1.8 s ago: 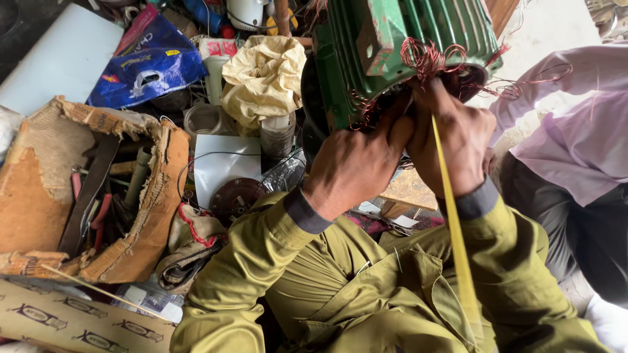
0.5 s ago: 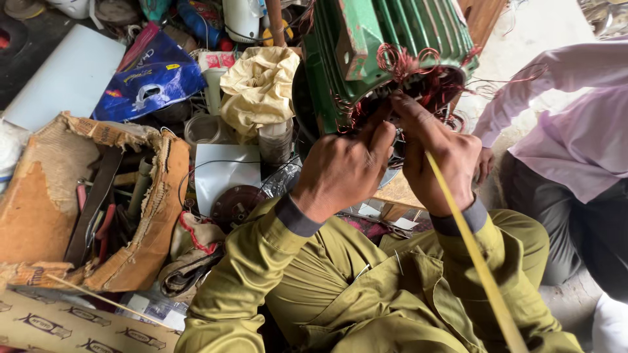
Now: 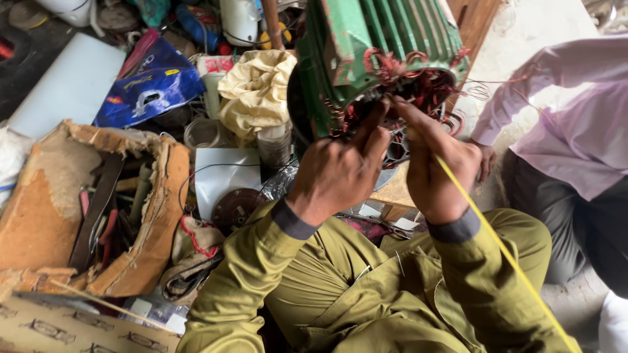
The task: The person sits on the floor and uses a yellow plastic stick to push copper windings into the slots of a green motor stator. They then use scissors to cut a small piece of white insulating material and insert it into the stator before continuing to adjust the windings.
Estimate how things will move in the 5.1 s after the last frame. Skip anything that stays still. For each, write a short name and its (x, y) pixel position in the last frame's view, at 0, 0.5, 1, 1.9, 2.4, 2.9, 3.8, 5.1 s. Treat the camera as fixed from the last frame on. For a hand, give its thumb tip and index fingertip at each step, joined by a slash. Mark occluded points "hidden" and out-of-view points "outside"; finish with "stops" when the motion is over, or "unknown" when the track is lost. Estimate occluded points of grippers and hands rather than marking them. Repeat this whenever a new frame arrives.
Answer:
yellow plastic stick: (502, 247) (481, 242) (527, 258) (449, 209) (432, 198) stops
metal scissors: hidden hidden hidden (393, 221) (393, 221) (386, 218) (382, 225) (453, 267)
small white insulating paper piece: hidden hidden hidden (336, 196) (336, 196) (339, 201) (344, 210) (366, 232)
left hand: (376, 149)/(378, 134) (375, 149)/(382, 126) (382, 140)/(388, 120) (365, 209)/(371, 206) (376, 208)/(374, 207) (351, 176)/(345, 176) (341, 218)/(345, 196) (369, 250)/(355, 247)
right hand: (412, 126)/(404, 106) (408, 113)/(393, 86) (476, 187)/(471, 170) (451, 178)/(449, 175) (401, 213)/(398, 212) (394, 219)/(388, 206) (379, 229)/(380, 218) (482, 325)/(452, 263)

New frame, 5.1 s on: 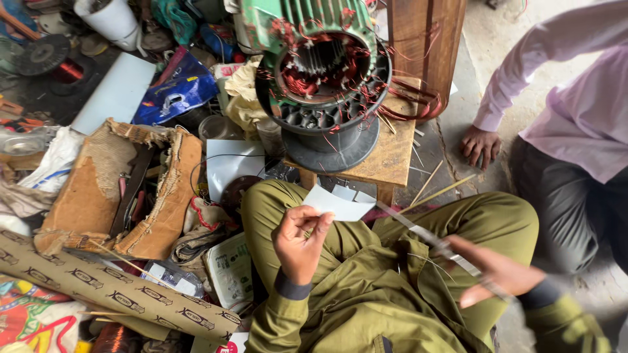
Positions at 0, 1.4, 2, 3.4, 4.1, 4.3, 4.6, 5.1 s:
metal scissors: (442, 247) (364, 253) (367, 253) (370, 251) stops
small white insulating paper piece: (336, 204) (338, 199) (343, 199) (350, 206) (353, 208) (351, 208) (352, 212) (356, 214)
left hand: (331, 216)/(317, 212) (344, 233)/(315, 182) (348, 234)/(320, 181) (356, 241)/(327, 184) (361, 247)/(331, 186) (359, 241)/(325, 185) (342, 215)/(319, 195) (347, 216)/(321, 209)
right hand: (470, 305)/(445, 246) (359, 291)/(356, 253) (363, 295)/(358, 253) (372, 298)/(364, 255) (375, 296)/(364, 256) (375, 296)/(364, 254) (367, 296)/(362, 251) (375, 299)/(367, 252)

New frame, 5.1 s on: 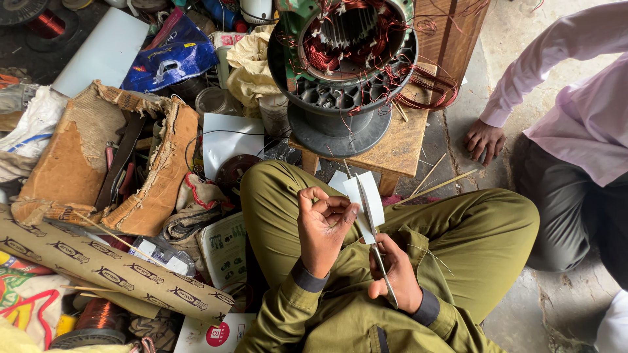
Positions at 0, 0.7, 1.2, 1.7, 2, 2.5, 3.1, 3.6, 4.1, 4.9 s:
metal scissors: (375, 243) (378, 239) (378, 240) (379, 236) (380, 234) (381, 236) (393, 221) (386, 226) stops
small white insulating paper piece: (362, 206) (370, 214) (371, 218) (374, 220) (376, 226) (377, 232) (347, 217) (342, 209) (343, 212) (348, 220)
left hand: (355, 207)/(328, 197) (363, 216)/(337, 201) (363, 204)/(336, 190) (366, 207)/(338, 196) (368, 210)/(341, 199) (370, 213)/(344, 201) (341, 198)/(338, 186) (360, 209)/(340, 180) (360, 207)/(336, 193) (368, 216)/(343, 201)
right hand: (376, 293)/(367, 245) (378, 294)/(367, 239) (376, 284)/(376, 234) (379, 287)/(376, 235) (376, 279)/(375, 235) (377, 278)/(375, 233) (384, 271)/(400, 220) (380, 278)/(396, 226) (364, 276)/(387, 231) (367, 283)/(389, 226)

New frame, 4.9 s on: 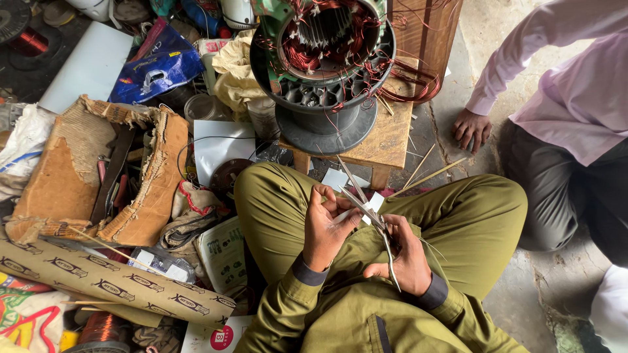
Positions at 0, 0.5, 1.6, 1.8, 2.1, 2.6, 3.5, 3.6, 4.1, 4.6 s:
metal scissors: (378, 222) (378, 217) (385, 214) (384, 214) (382, 214) (382, 216) (382, 207) (376, 198) stops
small white insulating paper piece: (341, 216) (338, 211) hidden hidden hidden (342, 220) (329, 184) (323, 167) (332, 157) (329, 155)
short thin white string: (434, 248) (434, 248) hidden hidden hidden hidden hidden hidden hidden (347, 254)
left hand: (360, 211)/(335, 198) (356, 205)/(331, 194) (362, 223)/(346, 187) (363, 219)/(342, 183) (363, 219)/(343, 184) (362, 220)/(342, 187) (302, 179)/(292, 177) (298, 170)/(287, 172) (304, 163)/(290, 166) (306, 165)/(295, 169)
right hand: (365, 277)/(383, 220) (364, 276)/(385, 221) (380, 267)/(402, 210) (378, 269)/(399, 209) (374, 272)/(394, 212) (375, 273)/(394, 215) (381, 234)/(382, 216) (359, 239)/(362, 229) (383, 216)/(384, 213) (345, 248)/(350, 244)

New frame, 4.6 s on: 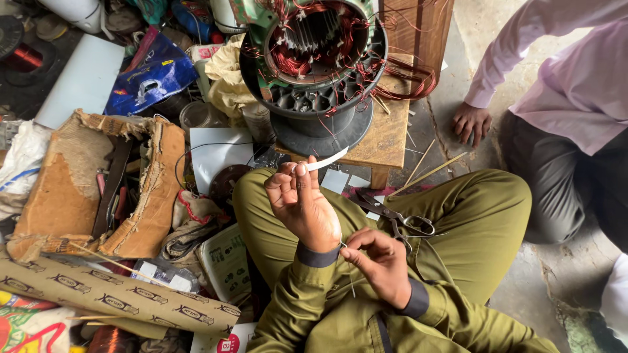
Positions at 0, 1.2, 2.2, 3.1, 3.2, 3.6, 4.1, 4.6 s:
small white insulating paper piece: (325, 161) (359, 225) (350, 221) (351, 215) (348, 214) (348, 215) (350, 222) (354, 231)
left hand: (302, 173)/(290, 177) (366, 231)/(347, 218) (354, 223)/(325, 221) (364, 225)/(342, 205) (361, 220)/(336, 210) (355, 217)/(329, 215) (339, 213)/(312, 216) (330, 219)/(306, 224)
right hand: (346, 254)/(351, 250) (369, 234)/(373, 227) (367, 231)/(368, 225) (367, 227)/(370, 222) (366, 228)/(367, 222) (368, 232)/(382, 227) (370, 237)/(397, 241) (378, 245)/(404, 255)

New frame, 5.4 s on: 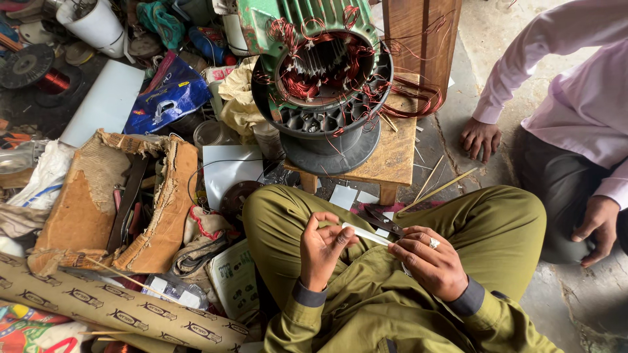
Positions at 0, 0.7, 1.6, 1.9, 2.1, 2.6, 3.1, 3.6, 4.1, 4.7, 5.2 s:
green motor stator: (314, 47) (314, 47) (314, 47) (314, 47) (314, 47) (310, 27) (303, 36) (279, 60) (280, 79) (261, 77) (257, 76)
small white insulating paper piece: (367, 234) (373, 253) (373, 249) (425, 222) (426, 221) (413, 186) (344, 76) hidden hidden hidden hidden
left hand: (348, 231)/(339, 223) (365, 259)/(369, 260) (357, 248)/(349, 247) (237, 151)/(223, 141) (197, 5)/(231, 2) outside/(280, 19) (222, 45)/(244, 55) (188, 41)/(211, 44) (217, 81)/(220, 70) (203, 88)/(200, 67) (203, 93)/(203, 78)
right hand: (399, 257)/(391, 244) (386, 260)/(379, 250) (393, 254)/(390, 248) (441, 233)/(442, 227) (442, 236)/(439, 225) (423, 194)/(426, 185) (350, 79)/(353, 74) (339, 86)/(341, 81) (345, 84)/(363, 86) (335, 87)/(335, 68) (338, 87)/(338, 74)

